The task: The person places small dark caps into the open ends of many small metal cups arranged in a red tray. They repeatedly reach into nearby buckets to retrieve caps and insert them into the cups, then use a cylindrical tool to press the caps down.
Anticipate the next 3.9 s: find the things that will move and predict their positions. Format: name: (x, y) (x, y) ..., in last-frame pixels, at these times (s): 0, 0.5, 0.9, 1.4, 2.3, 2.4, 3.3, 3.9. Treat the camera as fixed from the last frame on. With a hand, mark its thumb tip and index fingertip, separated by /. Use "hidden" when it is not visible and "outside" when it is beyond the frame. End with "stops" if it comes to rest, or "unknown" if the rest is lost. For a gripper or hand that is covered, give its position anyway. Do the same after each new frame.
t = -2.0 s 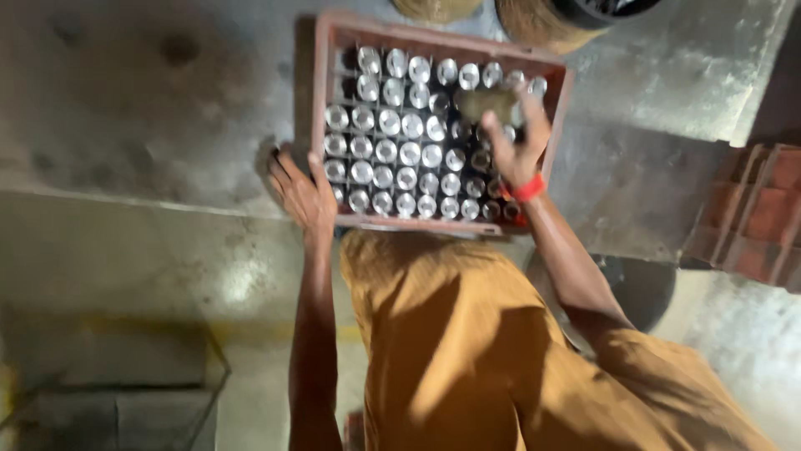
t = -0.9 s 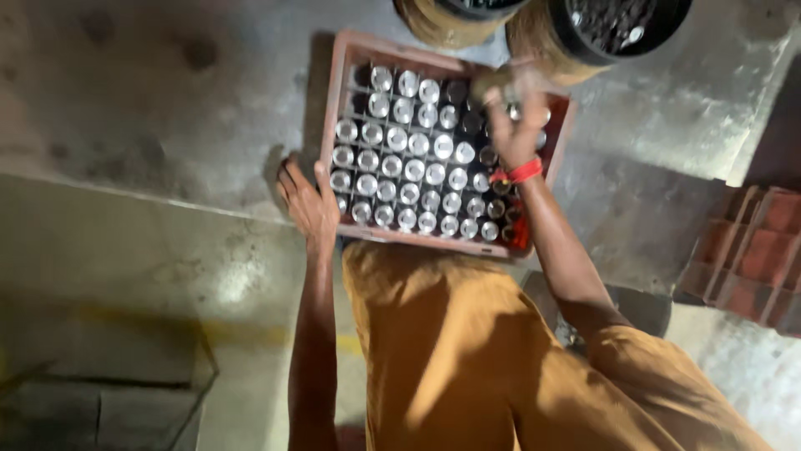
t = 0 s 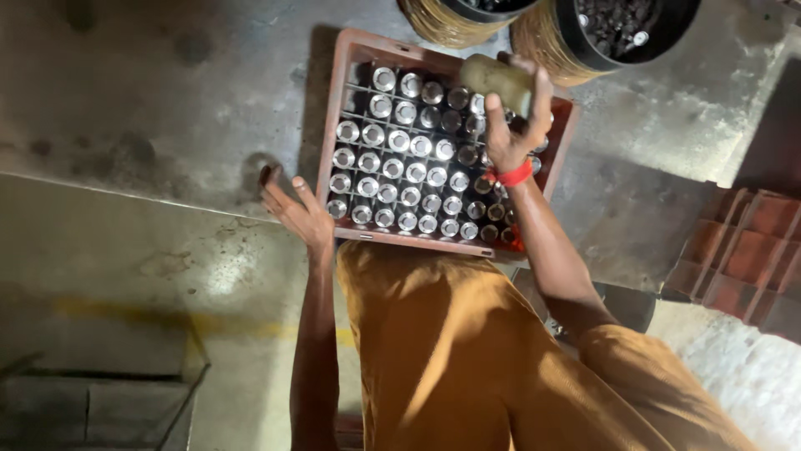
pale cylindrical pressing tool: (497, 83) (427, 76) (439, 97) (434, 81) (459, 132) (442, 144) (404, 199) (402, 214)
left hand: (297, 176)/(278, 169) (303, 177)/(286, 168) (303, 176)/(286, 166) (305, 173)/(289, 163) (309, 164)/(294, 160) (310, 164)/(295, 158) (311, 163)/(297, 154) (315, 163)/(301, 156)
right hand: (482, 94)/(514, 67) (417, 87)/(430, 50) (428, 112)/(444, 89) (427, 90)/(448, 55) (446, 140)/(461, 124) (439, 150)/(447, 137) (401, 210)/(402, 201) (397, 232)/(400, 218)

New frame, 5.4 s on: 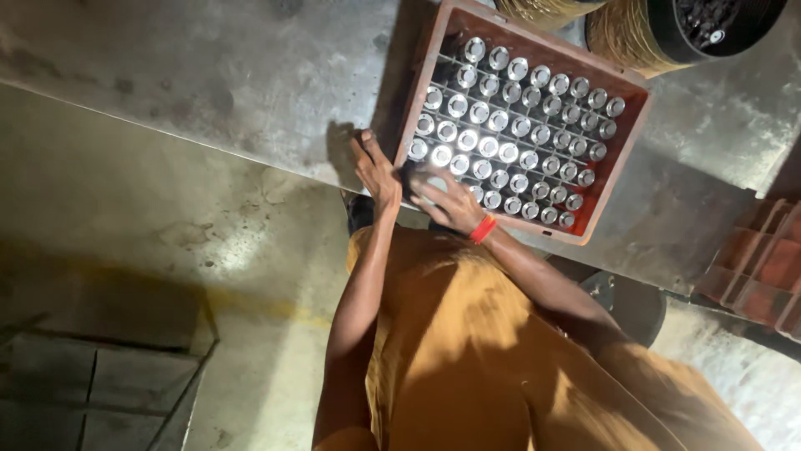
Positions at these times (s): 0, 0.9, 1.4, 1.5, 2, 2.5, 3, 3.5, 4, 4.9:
red tray of metal cups: (519, 125) (519, 125) (519, 125) (519, 125) (519, 125) (519, 125) (519, 125) (527, 136) (523, 135) (513, 141)
pale cylindrical pressing tool: (428, 183) (452, 99) (506, 102) (482, 113) (500, 65) (511, 51) (524, 176) (598, 213) (621, 180) (514, 221)
left hand: (364, 129)/(358, 130) (373, 135)/(365, 135) (374, 137)/(366, 137) (373, 138)/(367, 137) (373, 140)/(365, 138) (374, 143)/(366, 140) (365, 148)/(356, 146) (346, 144)/(338, 140) (338, 142)/(330, 141) (364, 143)/(356, 138)
right hand: (425, 188)/(433, 168) (452, 107)/(473, 77) (482, 117)/(509, 88) (473, 119)/(498, 89) (485, 71)/(506, 41) (495, 61)/(530, 29) (509, 184)/(531, 162) (580, 224)/(621, 214) (605, 191)/(653, 181) (496, 230)/(511, 210)

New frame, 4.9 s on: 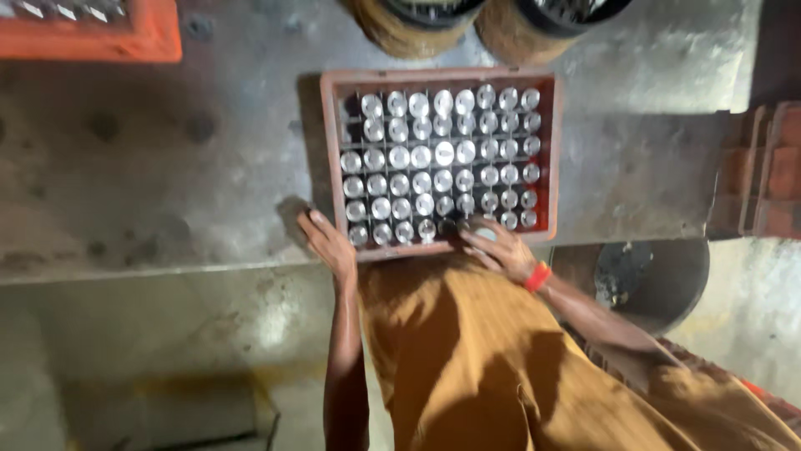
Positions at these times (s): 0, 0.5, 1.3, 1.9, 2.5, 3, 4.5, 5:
red tray of metal cups: (443, 163) (443, 163) (438, 159) (432, 164) (486, 155) (587, 176) (682, 59) (739, 25)
pale cylindrical pressing tool: (478, 233) (466, 119) hidden hidden (559, 2) stops
left hand: (314, 211)/(309, 206) (343, 202)/(324, 195) (320, 150)/(290, 159) (323, 181)/(268, 161) (332, 166)/(295, 167) unknown
right hand: (468, 244)/(471, 224) (463, 132)/(485, 96) unknown

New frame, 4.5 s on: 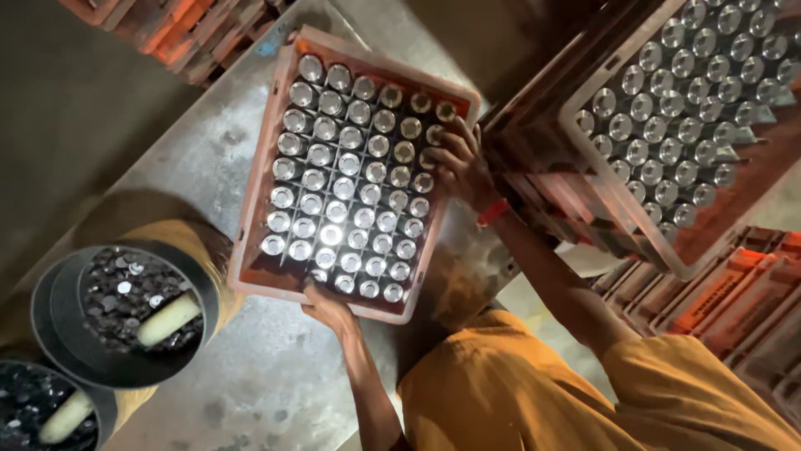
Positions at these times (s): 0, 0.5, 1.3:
red tray of metal cups: (354, 178) (363, 126) (469, 23)
left hand: (305, 276)/(308, 268) (285, 205)/(281, 200) (429, 47)/(408, 65)
right hand: (439, 161)/(427, 145) (460, 166)/(456, 148) (655, 193)/(675, 157)

